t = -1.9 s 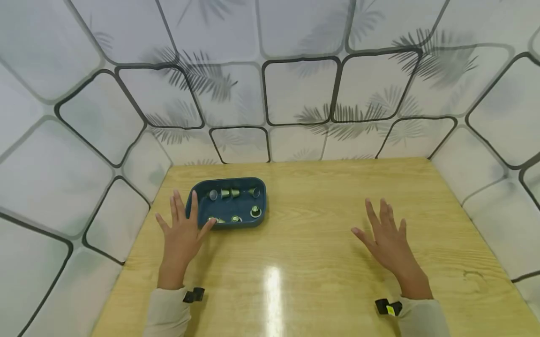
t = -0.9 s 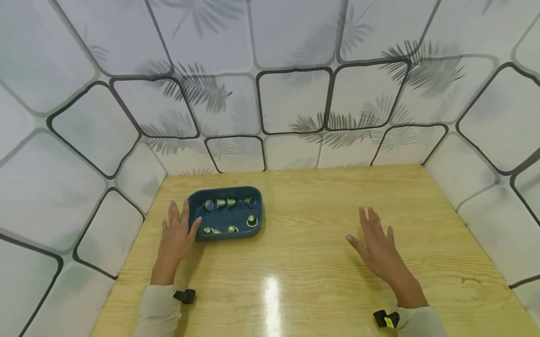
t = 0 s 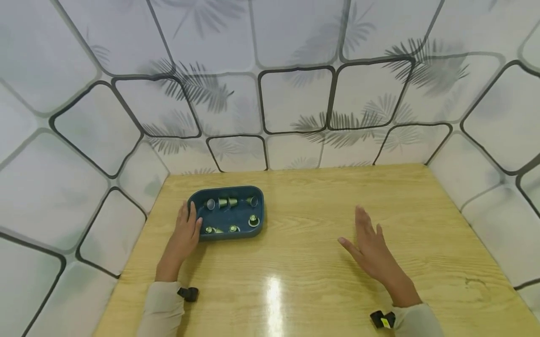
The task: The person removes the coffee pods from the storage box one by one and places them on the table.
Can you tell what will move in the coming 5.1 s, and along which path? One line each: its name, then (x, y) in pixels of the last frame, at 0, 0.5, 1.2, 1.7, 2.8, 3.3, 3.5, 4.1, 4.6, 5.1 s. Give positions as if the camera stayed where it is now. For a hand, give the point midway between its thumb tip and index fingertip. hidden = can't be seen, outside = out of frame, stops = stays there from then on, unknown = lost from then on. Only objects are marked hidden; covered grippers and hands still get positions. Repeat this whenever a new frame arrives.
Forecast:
dark blue storage box: (225, 213) (231, 216) (241, 220) (248, 223) (263, 227) (270, 230) stops
right hand: (347, 223) (345, 225) (327, 229) (311, 230) (299, 235) (306, 237) (308, 237) (311, 238) (309, 236) (296, 237)

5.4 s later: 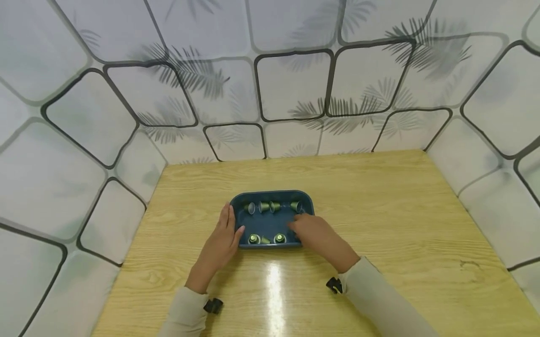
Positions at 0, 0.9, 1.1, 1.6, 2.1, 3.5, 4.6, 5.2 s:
green coffee pod: hidden hidden hidden (289, 230) (290, 227) (312, 224) (329, 221) (332, 216)
right hand: (293, 234) (293, 231) (293, 232) (288, 230) (286, 226) (309, 223) (326, 219) (329, 215)

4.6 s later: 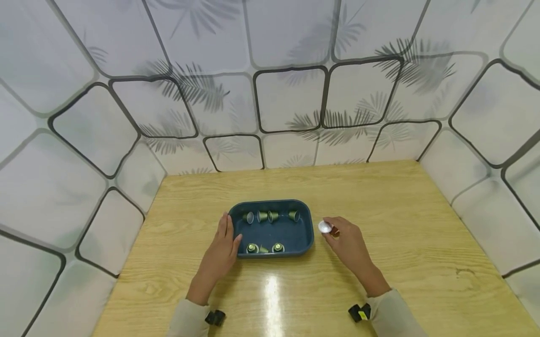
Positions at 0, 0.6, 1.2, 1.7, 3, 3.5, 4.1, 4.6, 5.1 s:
right hand: (323, 227) (326, 223) (324, 222) (323, 222) (329, 220) (310, 225) (290, 234) (278, 241) (272, 245)

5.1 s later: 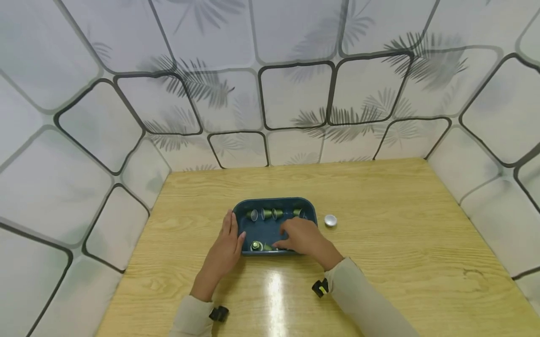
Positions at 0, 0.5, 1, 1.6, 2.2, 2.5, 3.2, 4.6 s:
green coffee pod: (281, 245) (280, 245) (279, 244) (279, 242) (278, 241) (280, 238) (281, 234) (292, 232)
right hand: (277, 244) (279, 248) (276, 248) (277, 243) (274, 241) (276, 242) (277, 234) (289, 232)

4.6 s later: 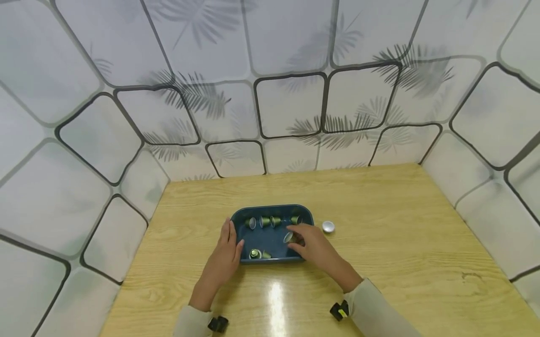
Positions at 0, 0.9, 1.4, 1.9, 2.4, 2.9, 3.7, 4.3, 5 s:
green coffee pod: (289, 238) (306, 233) (318, 234) (330, 231) (339, 228) stops
right hand: (286, 238) (303, 234) (317, 234) (329, 232) (337, 227) (341, 228) (342, 227) (341, 227) (348, 225)

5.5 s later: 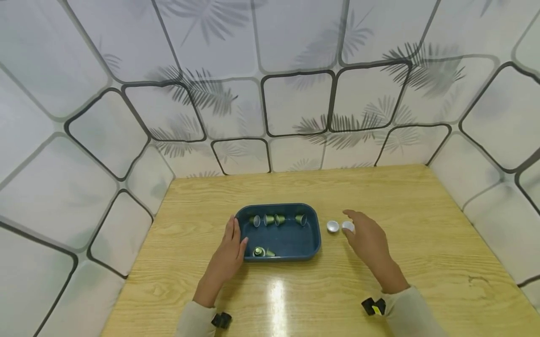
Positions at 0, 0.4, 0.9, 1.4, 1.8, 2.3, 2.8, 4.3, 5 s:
green coffee pod: (270, 253) (270, 253) (270, 253) (270, 253) (270, 253) (270, 252) (270, 250) (275, 242) (287, 236)
right hand: (343, 221) (321, 224) (294, 235) (280, 242) (272, 243) (267, 246) (266, 248) (272, 241) (286, 236)

